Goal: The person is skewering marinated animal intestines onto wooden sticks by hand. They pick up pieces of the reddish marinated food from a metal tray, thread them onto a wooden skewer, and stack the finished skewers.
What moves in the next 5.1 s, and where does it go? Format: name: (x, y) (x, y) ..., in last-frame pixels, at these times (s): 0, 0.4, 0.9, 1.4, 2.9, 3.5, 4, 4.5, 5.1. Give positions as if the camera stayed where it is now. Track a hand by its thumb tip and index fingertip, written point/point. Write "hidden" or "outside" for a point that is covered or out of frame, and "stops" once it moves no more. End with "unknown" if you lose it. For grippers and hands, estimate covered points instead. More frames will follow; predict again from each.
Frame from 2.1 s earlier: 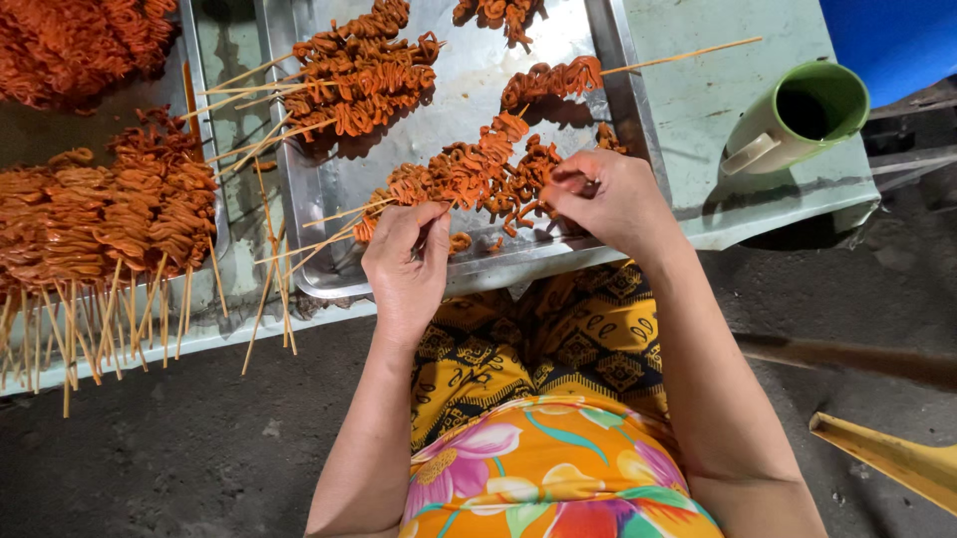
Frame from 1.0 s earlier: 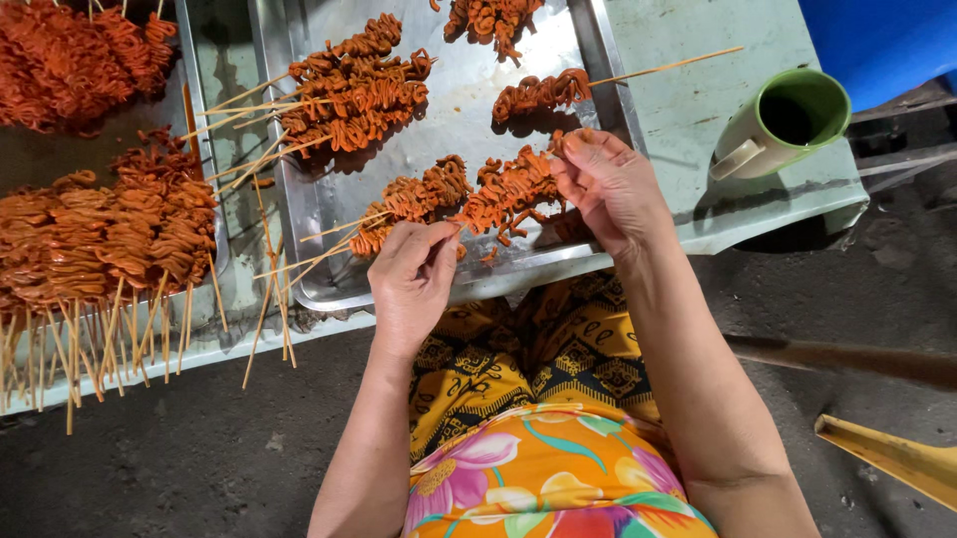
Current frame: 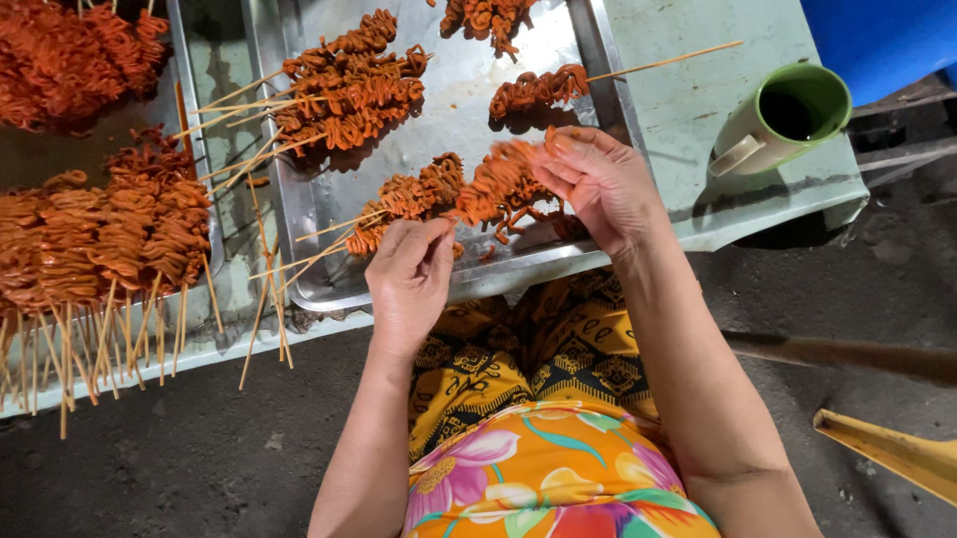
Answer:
skewer of marinated intestines: (496, 182) (499, 180) (496, 184) (499, 183) (506, 181) (506, 182) (502, 185) (512, 179) (514, 169)
right hand: (567, 144)/(561, 135) (563, 136)/(554, 130) (561, 134)/(556, 129) (560, 137)/(555, 131) (567, 137)/(564, 135) (559, 151)/(555, 137) (534, 160)/(529, 133) (549, 150)/(551, 123) (507, 189)/(506, 153)

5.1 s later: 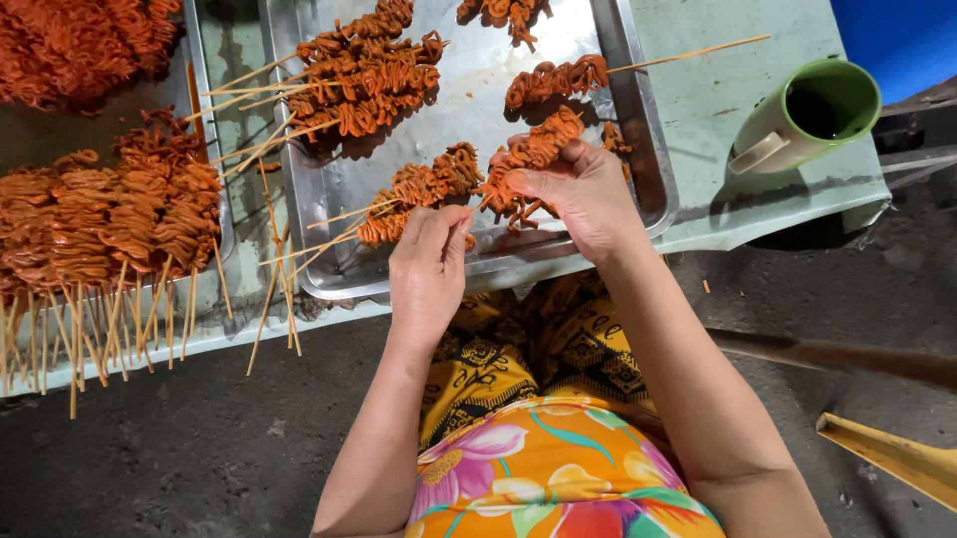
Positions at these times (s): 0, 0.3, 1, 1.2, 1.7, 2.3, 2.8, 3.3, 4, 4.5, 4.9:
skewer of marinated intestines: (526, 160) (524, 155) (454, 158) (283, 158) hidden hidden hidden hidden hidden hidden hidden
skewer of marinated intestines: (443, 173) (443, 173) (443, 173) (443, 173) (443, 173) (440, 178) (478, 151) (547, 154) (544, 162) (539, 166) (537, 167)
left hand: (466, 221)/(462, 215) (463, 218)/(460, 212) (411, 236)/(406, 228) (262, 274)/(257, 263) (29, 334)/outside (366, 230)/(369, 201) (421, 212)/(416, 199) (493, 213)/(491, 196) (488, 211)/(484, 201) stops
right hand: (519, 180)/(519, 144) (527, 195)/(524, 140) (505, 209)/(506, 198) (500, 213)/(499, 201) (496, 211)/(499, 200) (492, 209)/(493, 199) (554, 161)/(544, 155) (535, 178)/(534, 146) (616, 126)/(604, 119) (594, 142)/(596, 129) (592, 146)/(592, 130)

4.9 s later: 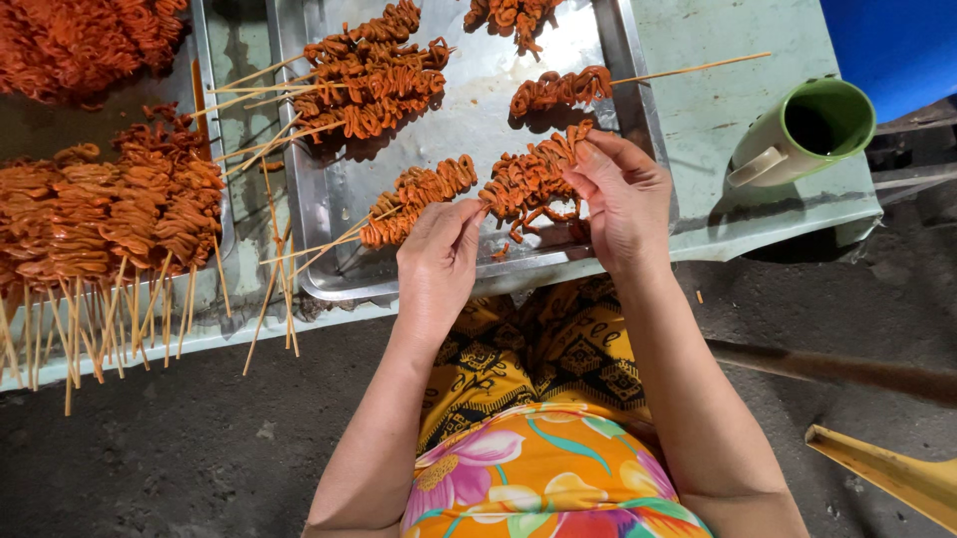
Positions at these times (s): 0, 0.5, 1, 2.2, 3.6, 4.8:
right hand: (590, 152)/(590, 136) (598, 149)/(590, 148) (587, 146)/(580, 143) (577, 161)/(582, 145) (614, 138)/(606, 125) (527, 181)/(525, 143)

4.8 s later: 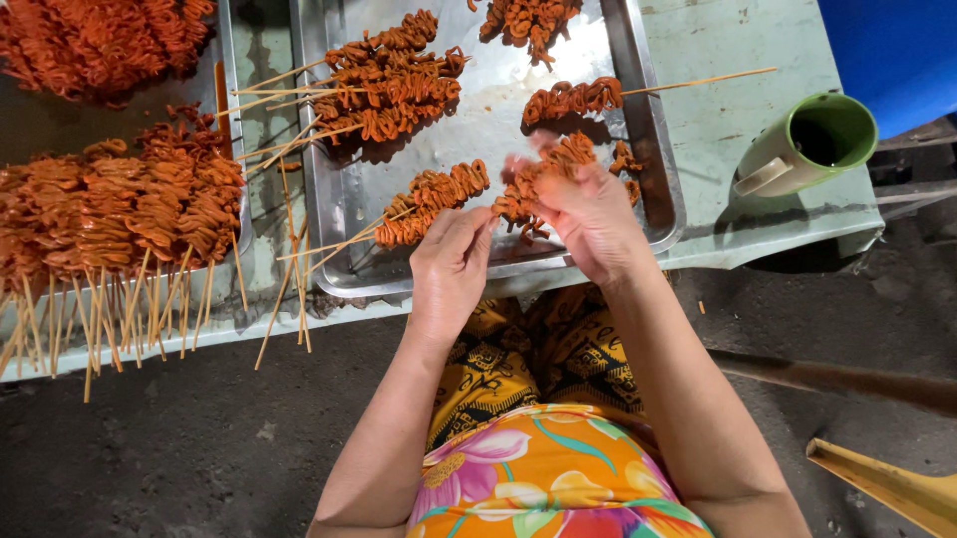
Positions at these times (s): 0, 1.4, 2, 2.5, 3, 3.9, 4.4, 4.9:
skewer of marinated intestines: (541, 178) (475, 144) (475, 143) (483, 142) (484, 145) (494, 153) stops
loose marinated intestine pieces: hidden (542, 181) (542, 181) (536, 185) (551, 180) (624, 154) (550, 184) (600, 154)
left hand: (492, 221)/(488, 209) (451, 203)/(448, 193) (451, 204)/(447, 194) (455, 205)/(451, 192) stops
right hand: (542, 182)/(540, 145) (555, 209)/(562, 197) (573, 194)/(585, 190) (548, 192)/(550, 176) (584, 171)/(584, 152) (646, 124)/(626, 122) (570, 190)/(555, 164) (632, 139)/(611, 128)

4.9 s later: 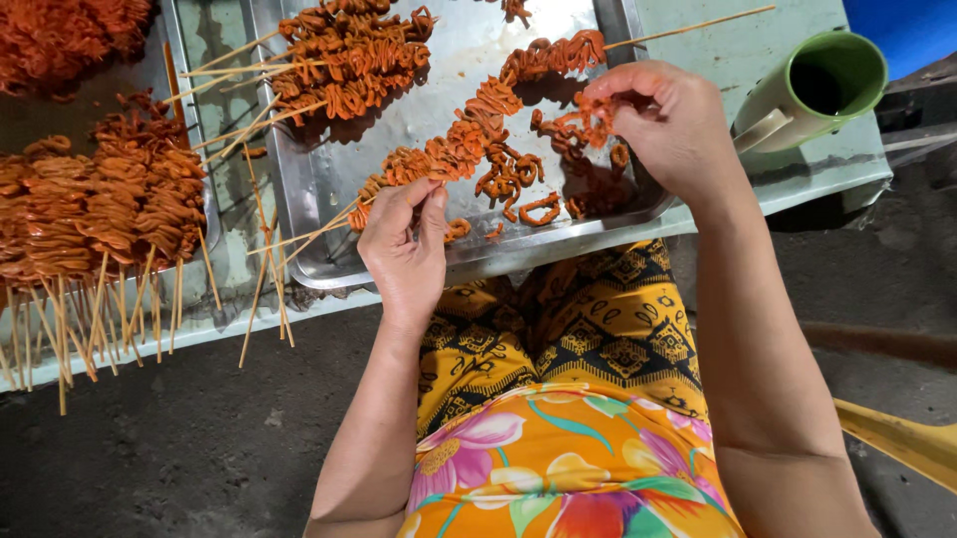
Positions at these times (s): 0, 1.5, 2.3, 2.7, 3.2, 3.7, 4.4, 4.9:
skewer of marinated intestines: (474, 130) (467, 126) (462, 131) (477, 140) (494, 155) (502, 169) (498, 186) (492, 205)
loose marinated intestine pieces: (583, 126) (510, 172) (553, 186) (545, 195) (547, 195) (550, 199) (556, 185) (555, 189)
left hand: (440, 191)/(433, 181) (435, 190)/(426, 179) (438, 194)/(432, 185) (442, 197)/(436, 189) (451, 203)/(446, 192) (459, 211)/(457, 203) (466, 239)/(468, 230) (477, 261)/(469, 229)
right hand: (615, 107)/(593, 96) (512, 190)/(504, 166) (543, 194)/(551, 173) (544, 181)/(540, 166) (547, 182)/(545, 166) (543, 176)/(546, 156) (555, 147)/(553, 127) (548, 168)/(551, 152)

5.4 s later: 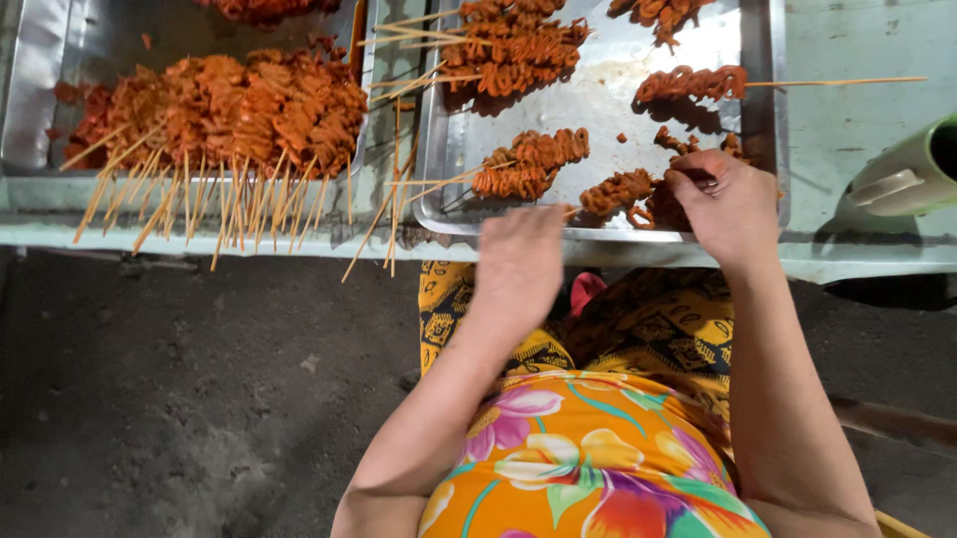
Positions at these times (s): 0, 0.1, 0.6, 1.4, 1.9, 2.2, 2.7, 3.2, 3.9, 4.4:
pair of intestine skewers: (526, 164) (526, 164) (524, 160) (513, 180) stops
skewer of marinated intestines: (511, 78) (511, 78) (511, 78) (511, 78) (511, 78) (515, 87) (526, 77) (541, 78) (520, 90) (525, 77)
left hand: (548, 237)/(558, 205) (525, 231)/(534, 208) (456, 183)/(462, 177) (455, 209)/(455, 186) (453, 122)/(454, 114) (464, 106)/(465, 84) (472, 111)/(466, 102) (478, 118)/(477, 109) (464, 117)/(455, 107) (460, 115)/(453, 118)

